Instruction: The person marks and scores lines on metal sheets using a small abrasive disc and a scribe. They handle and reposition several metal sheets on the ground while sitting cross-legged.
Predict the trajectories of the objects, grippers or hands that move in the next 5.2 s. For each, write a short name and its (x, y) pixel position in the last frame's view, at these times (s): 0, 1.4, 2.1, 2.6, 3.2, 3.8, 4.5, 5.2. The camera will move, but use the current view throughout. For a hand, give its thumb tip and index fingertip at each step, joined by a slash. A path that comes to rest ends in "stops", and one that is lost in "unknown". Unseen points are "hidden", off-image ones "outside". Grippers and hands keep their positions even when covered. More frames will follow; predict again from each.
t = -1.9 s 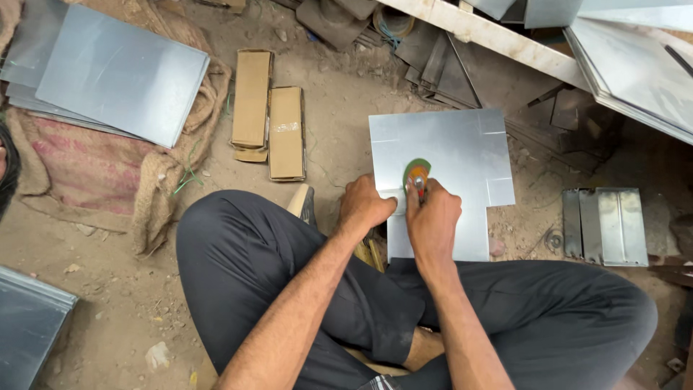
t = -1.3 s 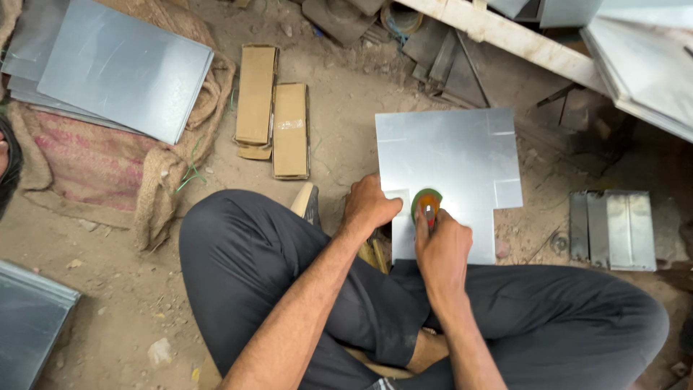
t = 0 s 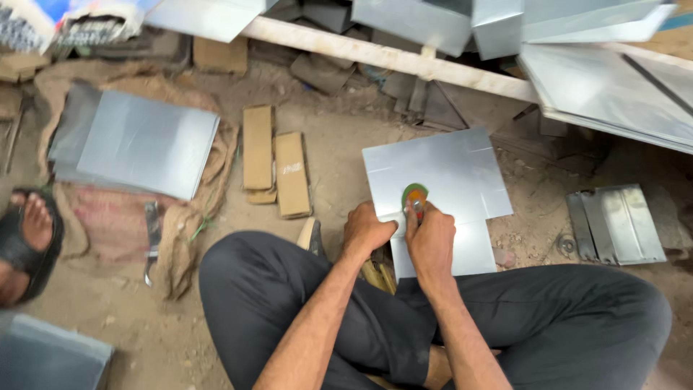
green and orange abrasive disc: (415, 200) (407, 223) (415, 214) (409, 226) (408, 201) (413, 217) (494, 171) (515, 184)
scored metal sheet: (437, 181) (425, 181) (437, 186) (428, 183) (431, 178) (437, 176) (430, 179) (456, 201)
left hand: (394, 221)/(388, 212) (379, 221)/(373, 209) (392, 227)/(380, 220) (383, 218)/(379, 211) (388, 221)/(381, 212) (387, 214)/(379, 209) (383, 220)/(377, 220) (392, 217)/(388, 211)
right hand: (409, 207)/(415, 213) (400, 229)/(406, 219) (407, 220)/(419, 227) (404, 234)/(412, 232) (403, 208)/(411, 218) (408, 223)/(416, 232) (483, 183)/(497, 184) (506, 186)/(522, 184)

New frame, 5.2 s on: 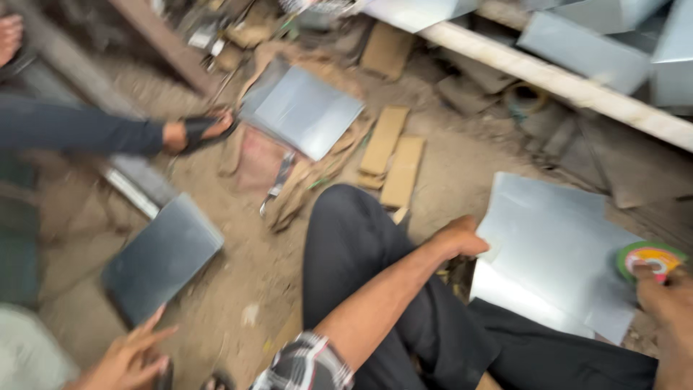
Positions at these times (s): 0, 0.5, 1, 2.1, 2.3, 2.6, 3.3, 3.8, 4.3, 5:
green and orange abrasive disc: (652, 264) (655, 267) (659, 270) (641, 255) (649, 259) (649, 257) (643, 257) (624, 260) (638, 261) (642, 258)
small rectangular metal template: (488, 250) (472, 260) (421, 289) (484, 243) (489, 247) (494, 248) (496, 247) (482, 248) (492, 249) (492, 249)
left hand: (486, 243)/(483, 238) (516, 245)/(526, 235) (318, 143)/(172, 128) (475, 244)/(472, 227) (480, 244)/(476, 234) (487, 240)/(482, 237) (491, 239)/(481, 237) (482, 239)/(473, 234) (488, 241)/(473, 241) (475, 220)/(466, 219)

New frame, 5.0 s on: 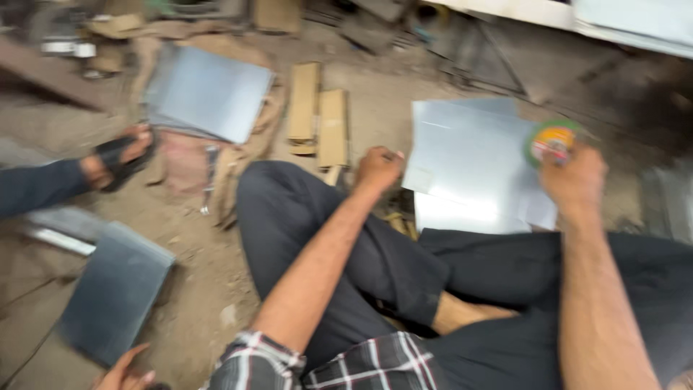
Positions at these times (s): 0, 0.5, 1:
left hand: (399, 157)/(392, 158) (400, 152)/(389, 137) (410, 147)/(395, 145)

